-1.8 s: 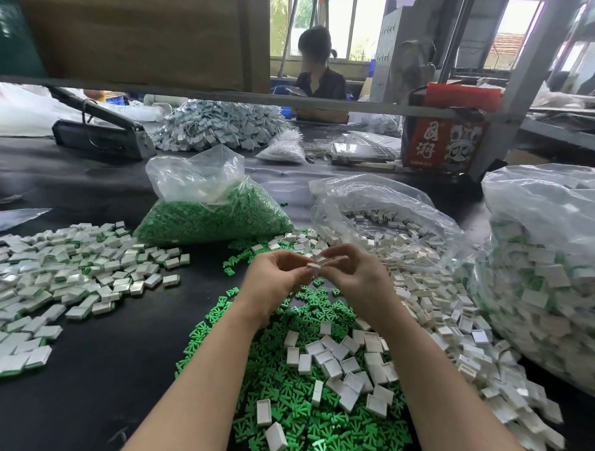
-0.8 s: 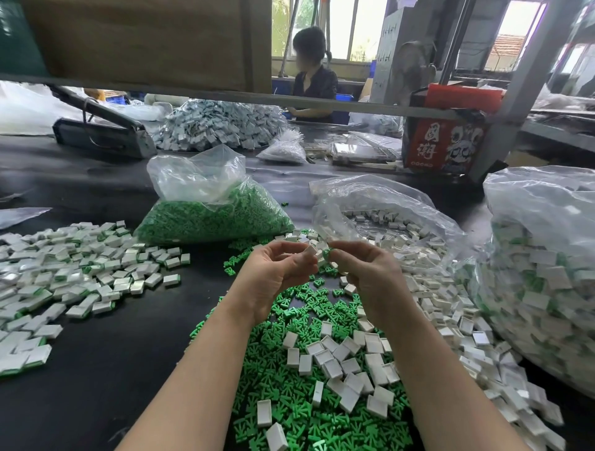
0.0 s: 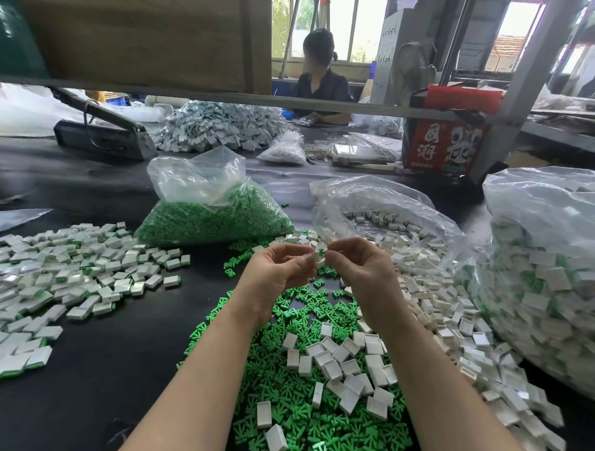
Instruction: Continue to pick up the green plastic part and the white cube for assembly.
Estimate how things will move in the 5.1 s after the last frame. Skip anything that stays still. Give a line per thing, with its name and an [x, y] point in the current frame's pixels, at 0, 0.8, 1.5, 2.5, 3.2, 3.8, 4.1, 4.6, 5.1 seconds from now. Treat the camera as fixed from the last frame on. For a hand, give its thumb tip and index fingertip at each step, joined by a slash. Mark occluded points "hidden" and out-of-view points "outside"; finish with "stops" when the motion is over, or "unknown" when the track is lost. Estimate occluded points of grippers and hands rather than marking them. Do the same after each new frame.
white plastic cube shell: [314, 257] [312, 258] [314, 261] [320, 266] [322, 271] [322, 266] stops
green plastic clip: [324, 255] [320, 260] [321, 263] [324, 268] [324, 272] stops
left hand: [318, 259]/[315, 253] [313, 260]/[315, 255] [319, 265]/[317, 272] [323, 275]/[322, 281] [323, 278]/[326, 285] [320, 274]/[324, 283] stops
right hand: [327, 256]/[327, 249] [323, 261]/[325, 255] [325, 260]/[323, 255] [327, 274]/[338, 291] [328, 277]/[341, 291] [329, 268]/[337, 289] [327, 271]/[337, 290] [328, 264]/[333, 287] [327, 269]/[334, 290]

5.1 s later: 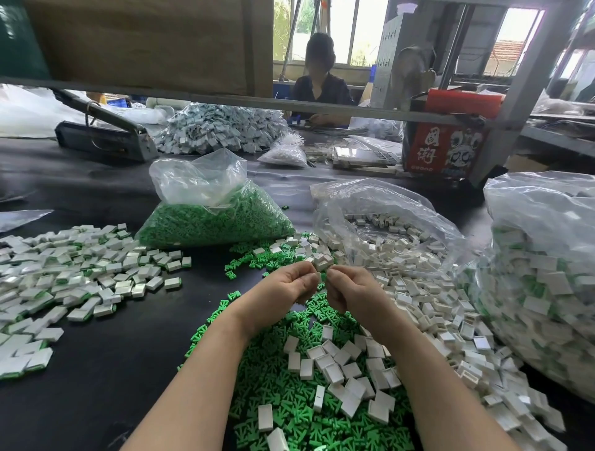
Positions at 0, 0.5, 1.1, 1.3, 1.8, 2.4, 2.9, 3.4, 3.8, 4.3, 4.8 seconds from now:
left hand: [321, 277]/[324, 289] [319, 275]/[318, 287] [322, 275]/[319, 289] [319, 274]/[317, 288] [319, 277]/[316, 291] [323, 279]/[318, 294] [325, 286]/[322, 298] [319, 274]/[329, 282] [321, 273]/[336, 281] [319, 275]/[322, 290] [327, 282]/[326, 293]
right hand: [329, 272]/[336, 293] [327, 269]/[334, 292] [329, 269]/[334, 291] [328, 268]/[333, 292] [326, 271]/[327, 293] [329, 276]/[339, 294] [327, 282]/[341, 298] [327, 270]/[332, 290] [326, 272]/[333, 289] [321, 273]/[321, 295] [326, 282]/[334, 299]

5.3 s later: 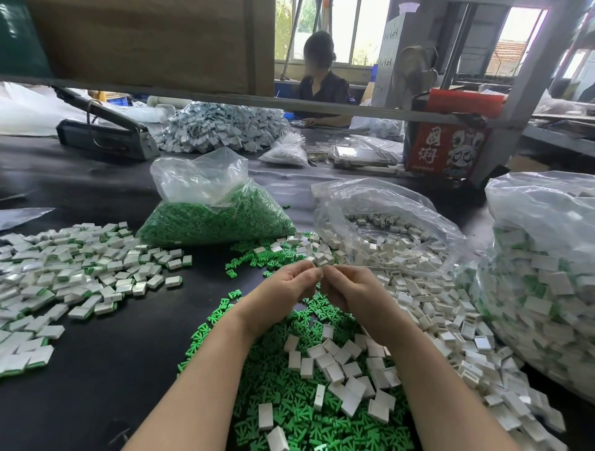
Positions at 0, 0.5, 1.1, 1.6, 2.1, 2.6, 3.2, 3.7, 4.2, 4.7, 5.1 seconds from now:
white plastic cube shell: [322, 263] [324, 268] [320, 281] [320, 277] [300, 266] hidden hidden [301, 260] [315, 258] stops
green plastic clip: hidden hidden hidden hidden hidden hidden [306, 299] [314, 271] [326, 256] [326, 255] [322, 258]
left hand: [323, 271]/[330, 282] [321, 272]/[323, 280] [323, 277]/[327, 288] [319, 278]/[326, 286] [304, 262]/[310, 273] [297, 257]/[294, 276] [296, 256]/[293, 276] [302, 253]/[303, 273] [315, 258]/[322, 270] stops
right hand: [321, 269]/[316, 288] [328, 275]/[342, 289] [319, 279]/[327, 301] [325, 274]/[338, 292] [332, 266]/[328, 287] [309, 302]/[305, 297] [307, 295]/[302, 292] [315, 278]/[313, 270] [332, 254]/[330, 252] [330, 256]/[326, 253] [327, 261]/[323, 255]

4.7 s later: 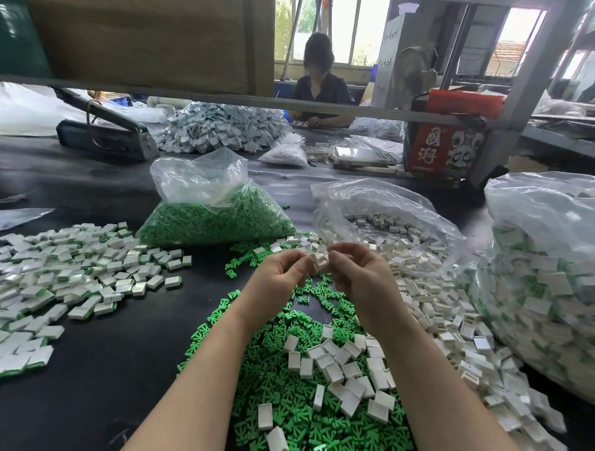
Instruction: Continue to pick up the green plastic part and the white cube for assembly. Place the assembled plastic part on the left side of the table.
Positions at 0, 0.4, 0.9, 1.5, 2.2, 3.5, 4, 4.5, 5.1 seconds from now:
white plastic cube shell: [317, 259] [314, 258] [315, 263] [321, 265] hidden [329, 262] [330, 262] [330, 257] hidden
green plastic clip: [326, 256] [322, 259] [321, 268] [321, 272] hidden [333, 260] [334, 261] [333, 257] hidden
left hand: [313, 259]/[318, 274] [315, 260]/[321, 273] [316, 268]/[320, 280] [318, 273]/[317, 285] [323, 276]/[335, 285] [329, 262]/[343, 273] [329, 263]/[346, 260] [330, 259]/[339, 271] [314, 248]/[324, 261]
right hand: [330, 256]/[326, 253] [327, 261]/[323, 255] [323, 266]/[320, 264] [323, 268]/[322, 291] [319, 267]/[316, 298] [334, 256]/[302, 247] [332, 253]/[312, 250] [333, 253]/[304, 242] [328, 248]/[305, 248]

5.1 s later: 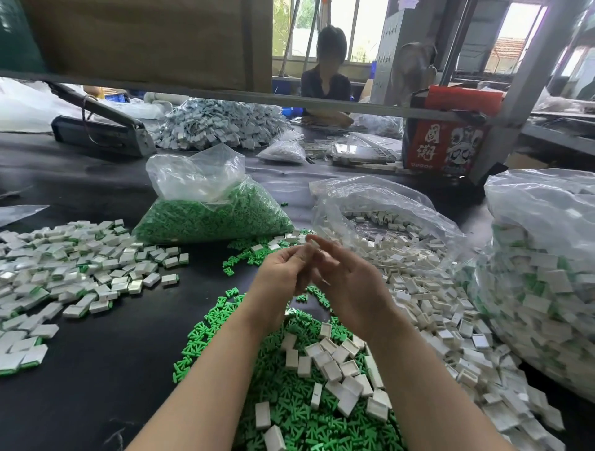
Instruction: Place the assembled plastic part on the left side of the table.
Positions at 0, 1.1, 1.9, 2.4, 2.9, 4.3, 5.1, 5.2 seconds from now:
white plastic cube shell: hidden [318, 265] [308, 256] [307, 255] [312, 251] [312, 254] [313, 267] [313, 266]
green plastic clip: hidden hidden [322, 271] [328, 253] [325, 251] [318, 259] [315, 269] [315, 268]
left hand: [313, 245]/[323, 259] [319, 276]/[319, 267] [313, 264]/[310, 254] [308, 257]/[305, 250] [313, 253]/[308, 247] [313, 258]/[313, 252] [315, 271]/[315, 282] [316, 269]/[315, 279]
right hand: [326, 246]/[303, 245] [323, 275]/[330, 271] [323, 271]/[326, 270] [328, 259]/[328, 254] [330, 257]/[329, 253] [322, 262]/[323, 257] [318, 269]/[319, 267] [318, 265]/[319, 265]

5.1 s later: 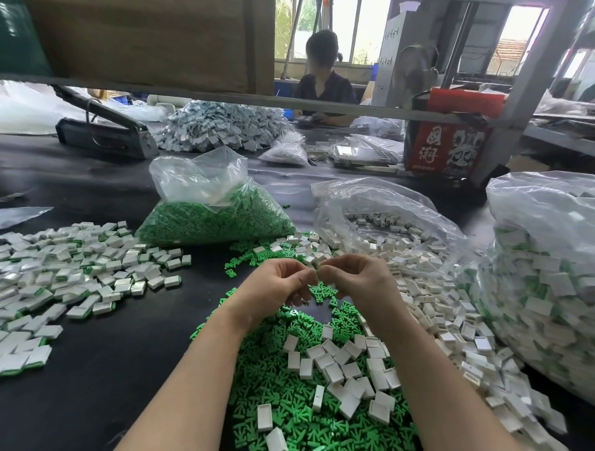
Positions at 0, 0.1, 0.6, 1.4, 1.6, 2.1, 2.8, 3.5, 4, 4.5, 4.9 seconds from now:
left hand: [317, 273]/[316, 284] [318, 271]/[317, 281] [314, 270]/[319, 280] [316, 264]/[320, 277] [315, 264]/[319, 281] [318, 268]/[323, 283] [319, 270]/[326, 282] [317, 271]/[323, 286] [323, 272]/[335, 278] [327, 272]/[338, 282] [324, 259]/[329, 273]
right hand: [320, 271]/[321, 269] [319, 267]/[321, 268] [320, 265]/[321, 265] [323, 259]/[322, 280] [323, 262]/[325, 283] [326, 261]/[326, 293] [325, 269]/[331, 293] [323, 264]/[324, 299] [320, 262]/[317, 306] [321, 266]/[318, 303] [351, 241]/[330, 281]

